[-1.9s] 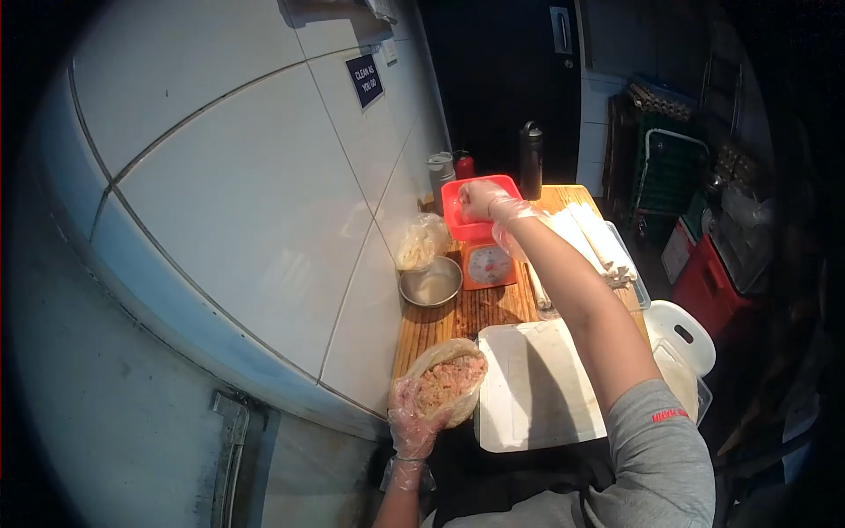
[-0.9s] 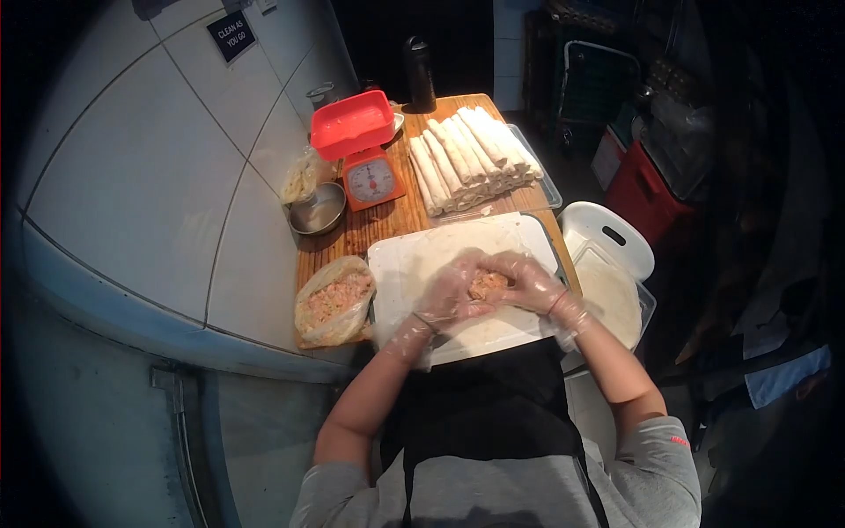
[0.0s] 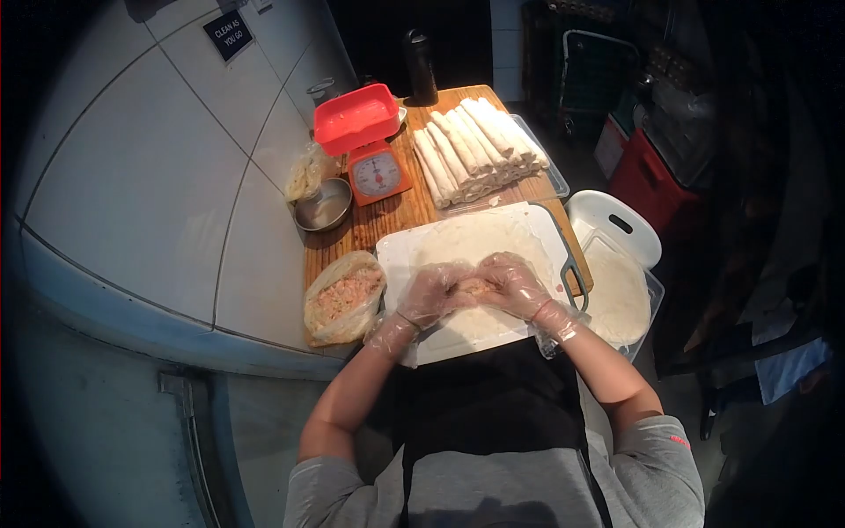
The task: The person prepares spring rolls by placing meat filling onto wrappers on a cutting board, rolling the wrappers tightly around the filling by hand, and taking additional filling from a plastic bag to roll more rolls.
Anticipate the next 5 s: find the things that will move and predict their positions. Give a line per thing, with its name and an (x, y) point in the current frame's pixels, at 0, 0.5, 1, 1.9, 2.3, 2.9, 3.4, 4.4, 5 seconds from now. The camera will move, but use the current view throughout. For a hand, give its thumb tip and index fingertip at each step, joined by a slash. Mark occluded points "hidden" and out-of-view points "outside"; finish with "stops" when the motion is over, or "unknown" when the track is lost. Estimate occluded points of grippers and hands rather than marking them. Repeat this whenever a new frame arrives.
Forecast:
portion of meat filling: (474, 288) (458, 290) (439, 291) (450, 293) (453, 292) (478, 291) (492, 292) stops
left hand: (476, 305)/(476, 272) (450, 308)/(446, 275) (445, 315)/(445, 282) (447, 307)/(442, 282) (444, 313)/(443, 290) (470, 306)/(467, 286) (489, 304)/(482, 289) (513, 301)/(510, 286) (529, 302)/(533, 265)
right hand: (475, 302)/(474, 278) (468, 306)/(470, 285) (442, 298)/(446, 288) (454, 299)/(465, 285) (457, 304)/(464, 292) (485, 296)/(490, 281) (499, 291)/(501, 276) (523, 299)/(520, 283) (537, 295)/(537, 278)

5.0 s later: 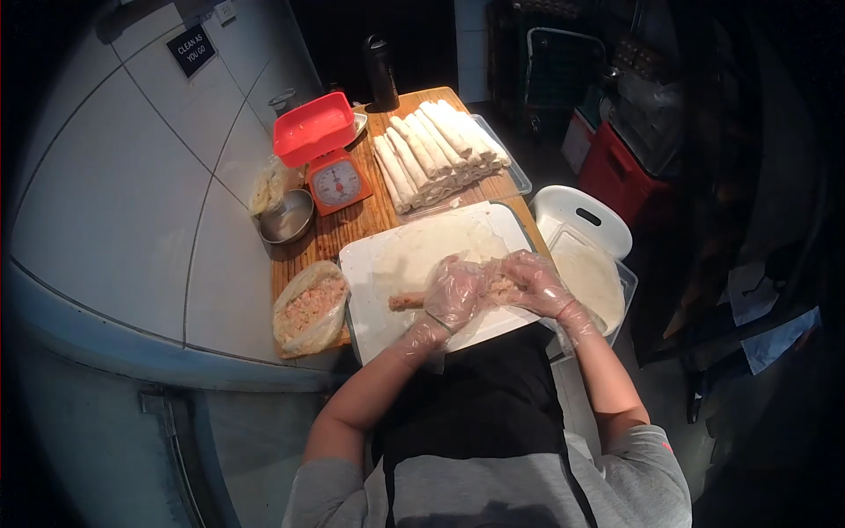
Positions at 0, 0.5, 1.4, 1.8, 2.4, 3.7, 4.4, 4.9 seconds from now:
portion of meat filling: (459, 293) (465, 291) (444, 293) (439, 298) (436, 296) (451, 294) (464, 291) (450, 293)
left hand: (494, 302)/(495, 265) (459, 299)/(460, 268) (394, 311)/(390, 290) (397, 316)/(398, 297) (404, 316)/(401, 287) (371, 308)/(342, 266) (438, 307)/(434, 268) (422, 343)/(424, 318)
right hand: (502, 295)/(501, 277) (505, 303)/(504, 261) (400, 312)/(411, 303) (404, 308)/(414, 299) (415, 311)/(418, 298) (478, 297)/(482, 286) (501, 299)/(496, 277) (474, 343)/(466, 322)

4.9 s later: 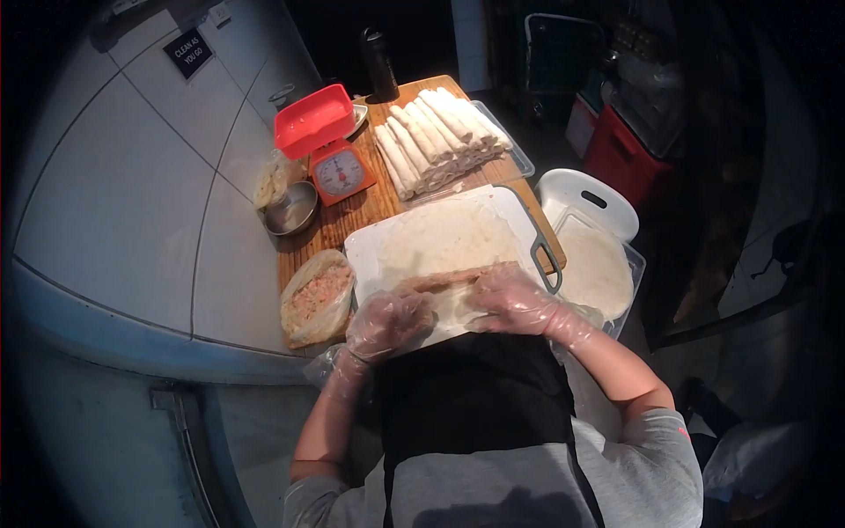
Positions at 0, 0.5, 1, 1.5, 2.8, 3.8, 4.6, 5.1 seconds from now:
spring roll wrapper: (452, 267) (452, 262) (442, 244) (448, 241) (450, 249) stops
left hand: (428, 327)/(429, 301) (445, 312)/(452, 291) (481, 335)/(492, 304) (435, 272)/(441, 252) (469, 278)/(464, 262) (432, 290)/(423, 259) (441, 290)/(433, 275) (444, 290)/(433, 260)
right hand: (480, 326)/(472, 304) (470, 314)/(468, 305) (458, 244)/(461, 240) (460, 266)/(470, 254) (480, 270)/(486, 259) (455, 279)/(459, 268) (478, 275)/(485, 260) (471, 283)/(468, 261)

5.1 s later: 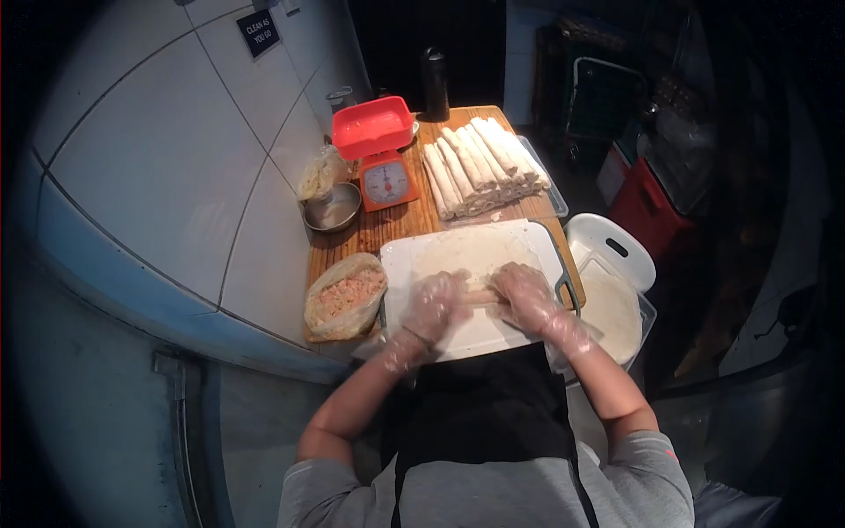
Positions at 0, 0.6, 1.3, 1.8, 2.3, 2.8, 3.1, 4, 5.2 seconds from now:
left hand: (472, 311)/(466, 281) (465, 294)/(465, 274) (459, 296)/(464, 276) (455, 298)/(458, 279) (444, 299)/(447, 280) (481, 298)/(483, 277) (444, 307)/(446, 277) (454, 296)/(463, 271) (408, 285)/(405, 278)
right hand: (497, 308)/(498, 287) (474, 290)/(470, 276) (517, 292)/(518, 281) (498, 294)/(506, 288) (486, 296)/(495, 290) (503, 297)/(512, 287) (523, 296)/(525, 273) (465, 278)/(460, 270) (435, 284)/(430, 274)

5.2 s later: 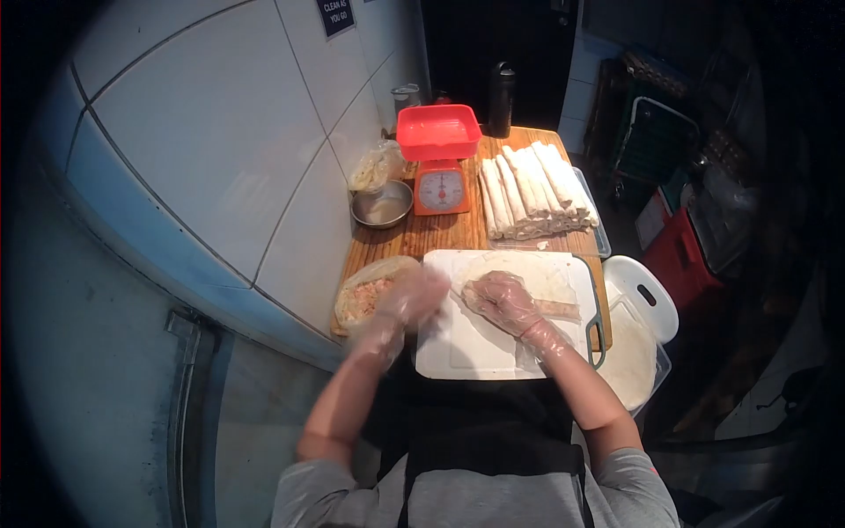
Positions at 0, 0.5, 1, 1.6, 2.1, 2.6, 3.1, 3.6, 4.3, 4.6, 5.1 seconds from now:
left hand: (449, 298)/(447, 291) (459, 290)/(444, 271) (459, 297)/(442, 272) (457, 295)/(440, 272) (485, 324)/(474, 291) (469, 314)/(473, 297) (466, 284)/(474, 274) (460, 273)/(466, 253) (474, 300)/(482, 280) (476, 296)/(471, 259) (494, 300)/(506, 281)
right hand: (474, 302)/(471, 291) (471, 305)/(474, 298) (394, 223)/(382, 222) (484, 270)/(478, 259) (489, 308)/(477, 292) (493, 269)/(477, 253) (505, 287)/(500, 275) (508, 291)/(504, 286) (504, 301)/(501, 293) (512, 304)/(505, 289) (539, 303)/(533, 289)

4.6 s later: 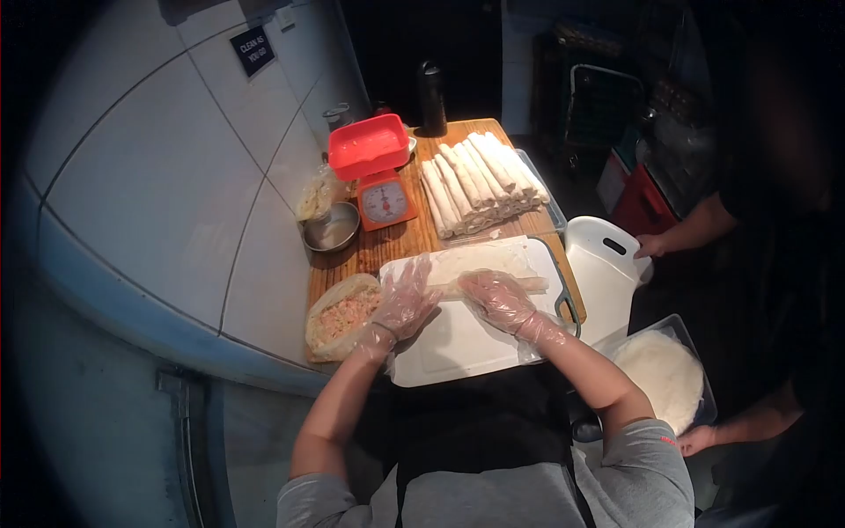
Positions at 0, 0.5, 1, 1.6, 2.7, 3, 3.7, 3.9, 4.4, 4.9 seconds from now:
spring roll wrapper: (481, 281) (483, 280) (482, 277) (470, 276) (462, 279) (463, 279) (466, 280) (465, 280) (452, 280) (458, 281)
left hand: (435, 298)/(424, 264) (455, 298)/(463, 277) (474, 316)/(477, 284) (436, 299)/(443, 280) (433, 298)/(435, 281) (433, 299)/(435, 280) (436, 299)/(435, 282) (436, 299)/(435, 281) (438, 304)/(432, 284) (442, 297)/(429, 272)
right hand: (472, 299)/(463, 285) (500, 292)/(491, 280) (495, 288)/(489, 271) (440, 261)/(443, 256) (440, 260)/(443, 255) (445, 257)/(446, 255) (449, 265)/(453, 259) (450, 263)/(447, 253) (352, 246)/(331, 233) (393, 241)/(379, 223)

